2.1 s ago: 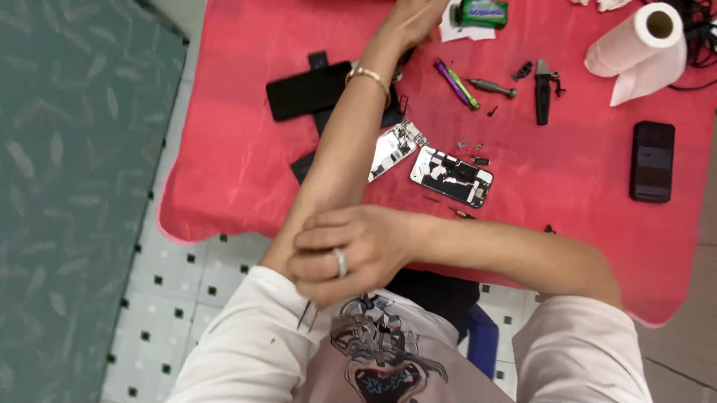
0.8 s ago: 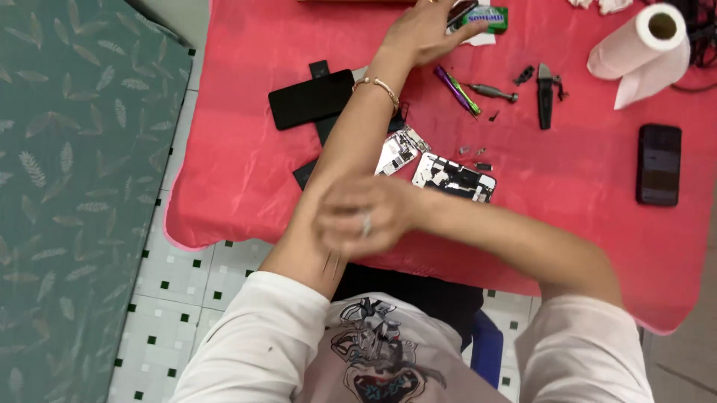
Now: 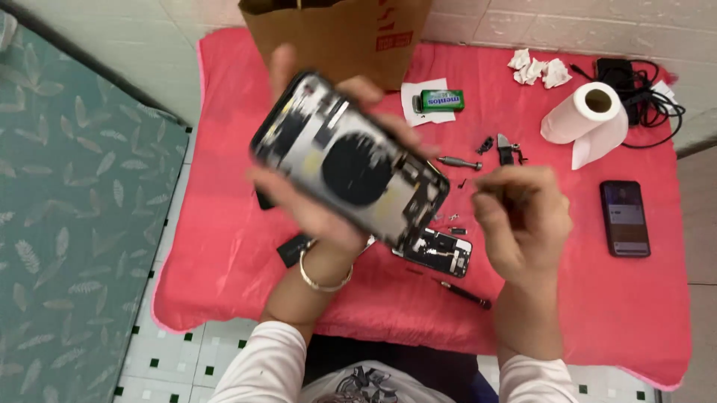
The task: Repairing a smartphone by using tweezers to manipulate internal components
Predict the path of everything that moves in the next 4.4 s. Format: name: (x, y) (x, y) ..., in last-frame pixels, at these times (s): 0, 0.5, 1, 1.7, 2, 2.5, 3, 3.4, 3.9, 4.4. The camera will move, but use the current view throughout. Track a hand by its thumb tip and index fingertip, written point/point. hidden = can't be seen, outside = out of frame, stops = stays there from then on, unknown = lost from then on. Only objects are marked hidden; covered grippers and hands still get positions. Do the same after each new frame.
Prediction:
open black smartphone housing: (351, 161) (353, 155) (349, 175) (352, 167) (356, 168) (362, 161) (360, 156) (356, 160) (347, 176) (343, 196)
metal tweezers: (510, 197) (494, 177) (485, 183) (484, 190) (482, 192) (481, 192) (509, 189) (521, 191) (500, 195) (491, 194)
left hand: (247, 173)/(286, 60) (254, 201)/(256, 83) (252, 244)/(240, 111) (251, 217)/(258, 94) (257, 212)/(267, 93) (261, 195)/(275, 77) (259, 180)/(275, 67) (250, 188)/(265, 71) (242, 232)/(235, 109) (249, 288)/(222, 146)
right hand: (485, 190)/(495, 184) (477, 171)/(486, 169) (477, 174)/(481, 171) (475, 180)/(475, 176) (478, 179)/(472, 178) (473, 177)/(471, 179) (500, 173)/(499, 171) (505, 175)/(514, 177) (486, 180)/(486, 177) (479, 175)/(477, 179)

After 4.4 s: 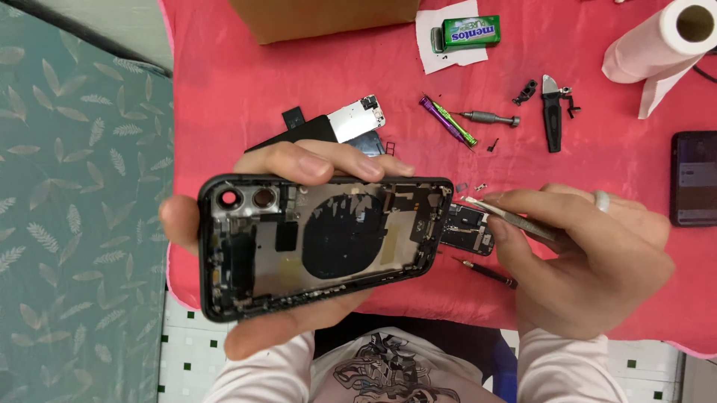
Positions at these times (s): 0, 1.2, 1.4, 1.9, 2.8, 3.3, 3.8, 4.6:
open black smartphone housing: (327, 240) (352, 291) (362, 297) (372, 303) (352, 296) (321, 237) (315, 188) (316, 195)
metal tweezers: (511, 219) (482, 212) (484, 212) (483, 219) (505, 216) (546, 208) (523, 228) (515, 221)
left hand: (223, 355)/(164, 207) (332, 280)/(358, 255) (352, 277)/(370, 269) (348, 292)/(378, 285) (284, 324)/(357, 274) (222, 214)/(328, 181) (186, 252)/(186, 91) (200, 276)/(178, 120)
right hand: (496, 195)/(495, 201) (459, 199)/(470, 194) (459, 201)/(471, 196) (459, 204)/(466, 204) (477, 194)/(494, 198) (521, 189)/(542, 187) (503, 213)/(510, 212) (493, 192)/(498, 193)

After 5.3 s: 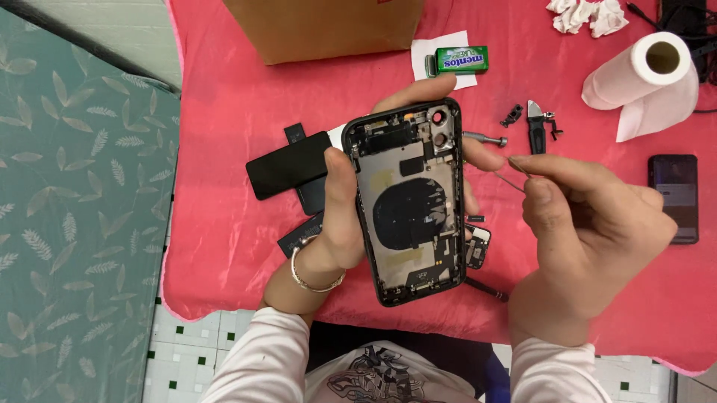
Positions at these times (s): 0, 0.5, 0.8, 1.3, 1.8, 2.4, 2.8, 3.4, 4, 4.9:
open black smartphone housing: (409, 201) (417, 214) (436, 227) (428, 220) (443, 220) (467, 223) (467, 222) (474, 222) (482, 222) (396, 193)
metal tweezers: (536, 188) (540, 198) (548, 202) (545, 199) (521, 215) (527, 214) (527, 214) (525, 212) (523, 209) (535, 225)
left hand: (336, 152)/(452, 82) (341, 171)/(454, 96) (365, 188)/(481, 121) (360, 152)/(464, 98) (372, 203)/(467, 118) (416, 258)/(475, 145) (414, 257)/(471, 145) (427, 256)/(478, 146) (443, 264)/(488, 154) (308, 168)/(392, 76)
right hand: (540, 170)/(528, 160) (564, 193)/(547, 170) (538, 199)/(546, 175) (539, 192)/(550, 174) (503, 196)/(515, 192) (512, 198)/(522, 188) (512, 199)/(523, 185) (511, 196)/(523, 187) (511, 191)/(524, 188) (518, 207)/(525, 206)

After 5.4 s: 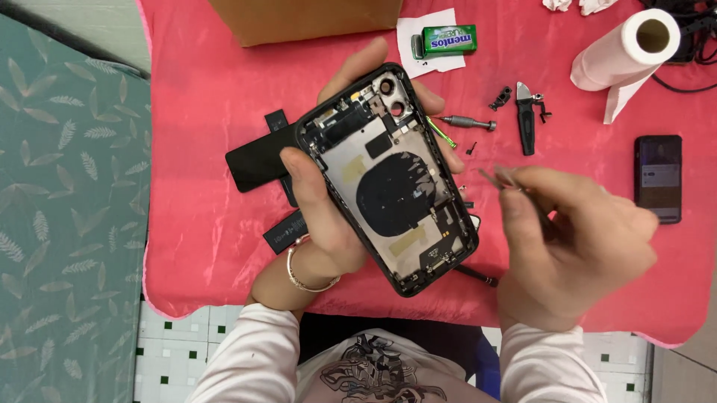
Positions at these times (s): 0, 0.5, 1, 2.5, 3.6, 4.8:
open black smartphone housing: (388, 179) (391, 181) (426, 202) (468, 223) (482, 221) (467, 221)
metal tweezers: (522, 197) (533, 198) (534, 180) (527, 199) (535, 198) (533, 198)
left hand: (292, 154)/(380, 47) (293, 134)/(402, 43) (358, 149)/(452, 71) (414, 248)/(478, 136) (433, 254)/(490, 147) (398, 228)/(471, 134)
right hand: (511, 178)/(514, 176) (521, 183)/(526, 172) (536, 176)/(546, 157) (516, 180)/(522, 172) (522, 176)/(530, 175) (517, 177)/(527, 175)

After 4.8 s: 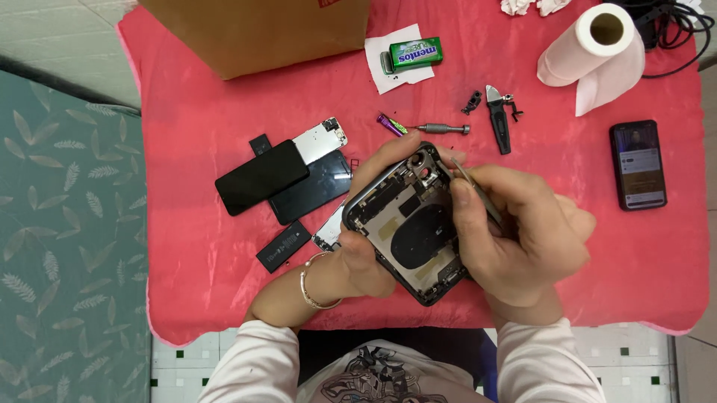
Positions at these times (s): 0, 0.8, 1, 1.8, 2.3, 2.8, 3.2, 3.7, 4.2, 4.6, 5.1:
open black smartphone housing: (411, 224) (427, 204) (428, 207) (416, 219) (418, 220) (430, 223) (432, 225) (429, 225) (413, 236) (417, 235) (415, 243)
metal tweezers: (481, 196) (483, 164) (485, 165) (487, 185) (485, 195) (488, 194) (488, 193) (491, 185) (493, 198) (480, 199) (455, 201)
left hand: (345, 236)/(411, 143) (383, 218)/(422, 127) (380, 216)/(424, 128) (361, 221)/(419, 129) (357, 235)/(421, 140) (382, 256)/(430, 156) (385, 257)/(431, 158) (378, 233)/(434, 147) (353, 223)/(431, 145) (363, 248)/(426, 149) (368, 271)/(421, 152)
right hand: (463, 178)/(474, 175) (461, 142)/(469, 148) (462, 143)/(472, 149) (471, 164)/(483, 168) (468, 176)/(478, 178) (470, 177)/(482, 177) (469, 174)/(481, 171) (472, 166)/(483, 166) (476, 180)/(494, 179) (464, 184)/(480, 179) (456, 191)/(463, 182)

